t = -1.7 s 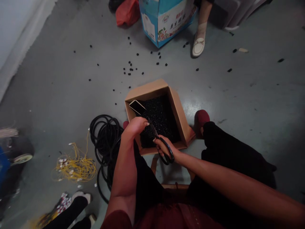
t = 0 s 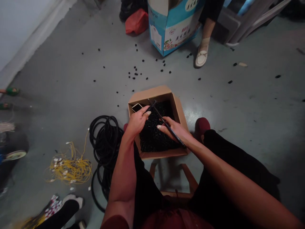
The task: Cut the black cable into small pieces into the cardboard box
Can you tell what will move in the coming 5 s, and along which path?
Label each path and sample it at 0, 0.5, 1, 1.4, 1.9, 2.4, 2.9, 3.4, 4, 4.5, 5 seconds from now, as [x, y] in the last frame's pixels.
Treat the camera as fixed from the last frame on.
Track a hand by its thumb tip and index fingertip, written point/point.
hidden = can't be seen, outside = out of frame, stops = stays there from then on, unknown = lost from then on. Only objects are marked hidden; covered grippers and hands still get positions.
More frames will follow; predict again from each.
large black scissors: [166, 123] [167, 124] [167, 124] [166, 127] [165, 131] [168, 124] [166, 122] [166, 124] [167, 128] [165, 130] [165, 132]
left hand: [149, 112]/[152, 107] [150, 115]/[154, 109] [153, 117]/[157, 112] [152, 120]/[156, 116] [152, 123]/[153, 126] [155, 121]/[158, 115] [149, 111]/[151, 107] [153, 115]/[154, 110] [152, 118]/[155, 114] [152, 121]/[155, 121] [151, 124]/[152, 128]
right hand: [158, 127]/[159, 120] [158, 127]/[160, 120] [158, 128]/[160, 118] [160, 128]/[161, 127] [159, 132]/[160, 133] [161, 125]/[163, 127] [160, 127]/[163, 121] [160, 129]/[164, 121] [163, 129]/[164, 126] [162, 132]/[163, 130] [163, 134]/[163, 132]

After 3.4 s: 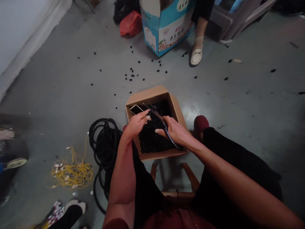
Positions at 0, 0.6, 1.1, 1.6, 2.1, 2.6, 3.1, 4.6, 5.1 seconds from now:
large black scissors: [163, 125] [164, 128] [163, 130] [163, 133] [167, 122] [174, 111] [183, 106] [163, 121] [163, 119]
left hand: [149, 116]/[151, 111] [149, 120]/[152, 115] [149, 123]/[153, 122] [149, 125]/[149, 130] [152, 120]/[155, 119] [164, 128]/[167, 114] [163, 123]/[163, 120] [143, 109]/[146, 105] [149, 112]/[152, 108]
right hand: [157, 130]/[161, 122] [160, 130]/[161, 127] [160, 132]/[161, 131] [160, 134]/[162, 133] [161, 126]/[163, 126] [165, 119]/[168, 113] [171, 109]/[175, 104] [156, 128]/[159, 119] [156, 126]/[156, 118]

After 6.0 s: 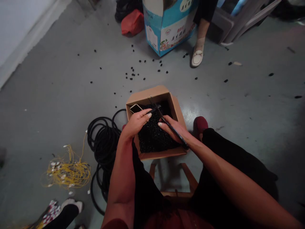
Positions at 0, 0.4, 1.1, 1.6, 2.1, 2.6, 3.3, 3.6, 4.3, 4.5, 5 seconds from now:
large black scissors: [166, 123] [166, 123] [167, 124] [167, 123] [166, 124] [166, 124] [166, 124] [166, 124] [162, 130] [162, 130] [163, 128]
left hand: [151, 115]/[154, 111] [152, 112]/[152, 120] [150, 117]/[154, 113] [152, 114]/[153, 121] [151, 117]/[153, 116] [151, 117]/[152, 114] [151, 116]/[153, 118] [151, 117]/[154, 112] [148, 125]/[148, 128] [148, 125]/[147, 128] [150, 122]/[149, 123]
right hand: [159, 124]/[159, 122] [160, 124]/[160, 123] [159, 126]/[161, 124] [161, 125]/[163, 124] [160, 127]/[163, 123] [160, 125]/[164, 125] [159, 127]/[163, 122] [159, 126]/[162, 123] [158, 131]/[162, 132] [158, 133]/[161, 133] [156, 132]/[159, 128]

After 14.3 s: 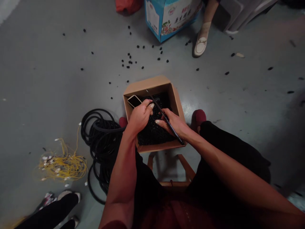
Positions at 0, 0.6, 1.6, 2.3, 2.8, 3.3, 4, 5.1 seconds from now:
large black scissors: [165, 117] [164, 118] [166, 117] [164, 119] [163, 119] [175, 102] [188, 94] [167, 116]
left hand: [152, 105]/[154, 109] [151, 105]/[154, 107] [152, 107]/[153, 104] [150, 110]/[149, 112] [151, 114]/[151, 117] [163, 112]/[165, 108] [168, 113]/[169, 107] [149, 103]/[152, 98]
right hand: [156, 122]/[159, 115] [158, 121]/[159, 118] [156, 121]/[159, 115] [157, 121]/[160, 121] [158, 121]/[161, 122] [166, 115]/[168, 104] [176, 101]/[180, 96] [158, 122]/[161, 113]

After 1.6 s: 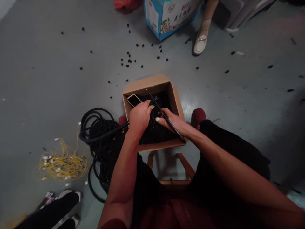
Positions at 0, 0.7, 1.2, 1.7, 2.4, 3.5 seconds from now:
large black scissors: [165, 116] [163, 118] [163, 118] [174, 101] [188, 93] [166, 115]
left hand: [152, 106]/[152, 103] [149, 109]/[148, 111] [151, 113]/[150, 116] [162, 110]/[164, 106] [167, 112]/[168, 106] [148, 102]/[151, 97]
right hand: [155, 120]/[158, 114] [157, 120]/[160, 120] [157, 120]/[161, 121] [165, 113]/[167, 103] [175, 100]/[179, 94] [157, 121]/[160, 112]

